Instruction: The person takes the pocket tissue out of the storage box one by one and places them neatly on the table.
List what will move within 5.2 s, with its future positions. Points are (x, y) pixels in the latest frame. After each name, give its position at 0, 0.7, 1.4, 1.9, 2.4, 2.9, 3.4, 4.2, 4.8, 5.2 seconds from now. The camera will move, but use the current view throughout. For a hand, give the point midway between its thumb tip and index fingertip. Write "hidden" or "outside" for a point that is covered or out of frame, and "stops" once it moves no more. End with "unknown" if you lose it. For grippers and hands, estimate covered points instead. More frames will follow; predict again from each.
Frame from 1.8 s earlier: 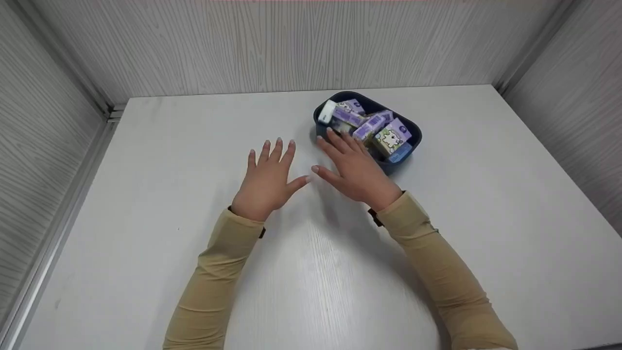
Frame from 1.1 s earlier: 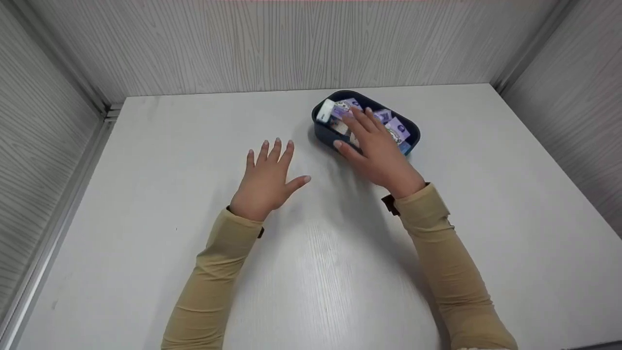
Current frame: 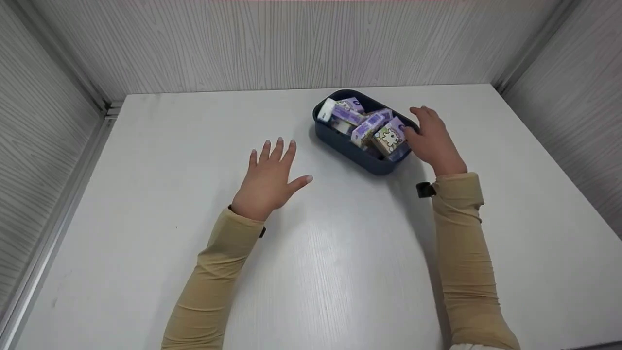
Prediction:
purple tissue pack with orange cartoon: (367, 129) (367, 129) (367, 129) (367, 129) (367, 129) (367, 129) (370, 127) (362, 126) (286, 131) (263, 146)
right hand: (406, 113) (413, 123) stops

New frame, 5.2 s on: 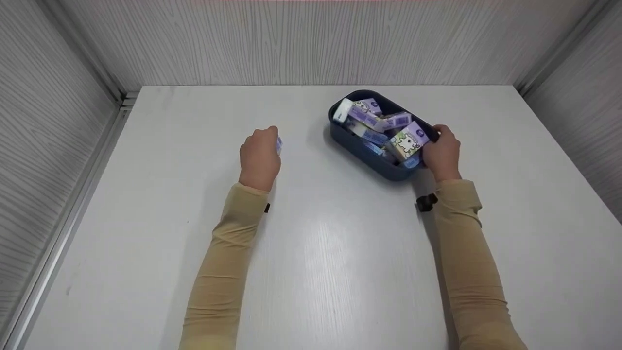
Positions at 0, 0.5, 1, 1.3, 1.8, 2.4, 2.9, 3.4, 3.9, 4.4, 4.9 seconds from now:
purple tissue pack with orange cartoon: (277, 145) (259, 138) (257, 139) (257, 144) stops
blue tissue pack with white cartoon: (343, 111) (343, 111) (343, 111) (343, 111) (343, 111) (345, 109) (346, 110) (346, 110) (346, 111) (338, 106) (333, 104)
left hand: (270, 144) (263, 143) (260, 143) (270, 144) (306, 125) (341, 108) (340, 107) (340, 108) (340, 107) (332, 98) (326, 98)

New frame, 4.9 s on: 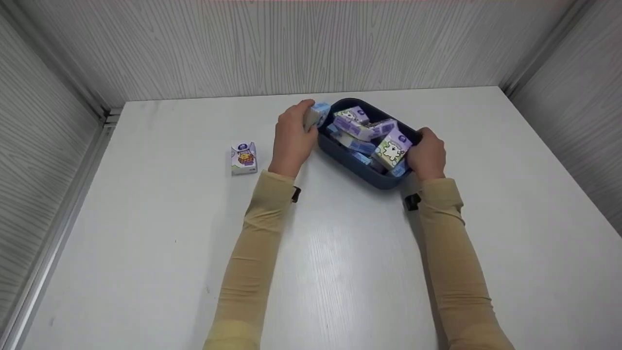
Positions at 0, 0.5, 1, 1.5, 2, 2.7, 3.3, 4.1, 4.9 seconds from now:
blue tissue pack with white cartoon: (317, 116) (298, 128) (285, 142) (274, 154) (266, 153) (259, 154) stops
left hand: (311, 110) (293, 124) (287, 159) (280, 162) (272, 159) (266, 160) (320, 136) (356, 130) (348, 129)

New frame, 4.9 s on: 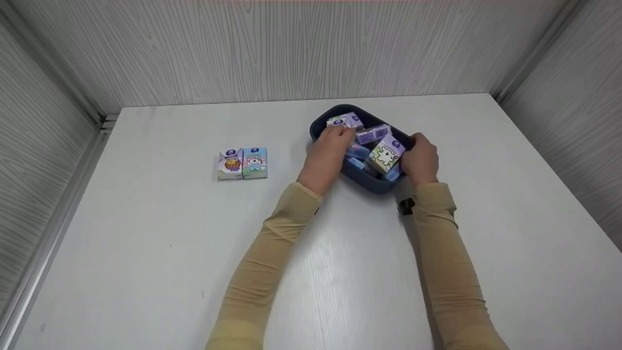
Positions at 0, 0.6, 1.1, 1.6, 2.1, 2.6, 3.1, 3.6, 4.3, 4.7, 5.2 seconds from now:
purple tissue pack with orange cartoon: (340, 130) (331, 131) (314, 139) (307, 161) (301, 160) (300, 159) (286, 159) (277, 157) stops
left hand: (343, 134) (337, 135) (317, 146) (300, 159) (307, 161) (305, 166) (302, 163) (292, 162) (285, 162) (299, 155) (351, 149)

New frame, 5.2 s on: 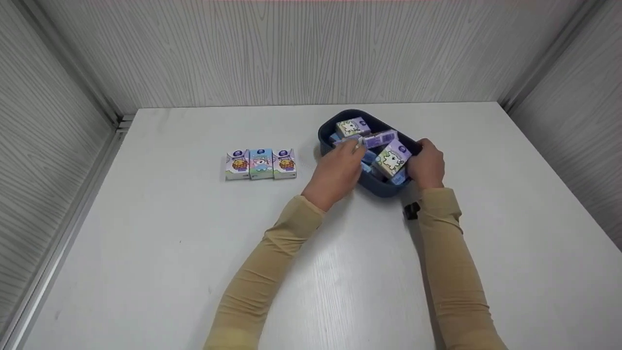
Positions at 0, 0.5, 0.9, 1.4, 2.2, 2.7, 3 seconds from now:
purple tissue pack with white cat: (392, 158) (392, 158) (394, 157) (393, 157) (391, 154) (379, 144) (361, 140)
left hand: (358, 152) (387, 165) (387, 164) (389, 165) (385, 162) (375, 152) (360, 148)

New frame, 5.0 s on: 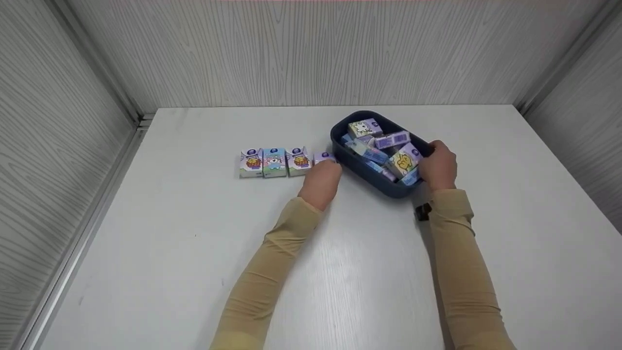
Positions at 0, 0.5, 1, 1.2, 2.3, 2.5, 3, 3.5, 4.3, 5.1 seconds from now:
purple tissue pack with white cat: (325, 161) (316, 157) (309, 158) stops
light blue tissue pack: (370, 153) (370, 153) (370, 153) (370, 153) (373, 152) (372, 151) (372, 156) (357, 149) (335, 139) (334, 147)
left hand: (329, 171) (326, 166) (321, 167) (322, 168) (362, 150) (362, 152) (359, 152) (348, 147) (330, 138) (331, 146)

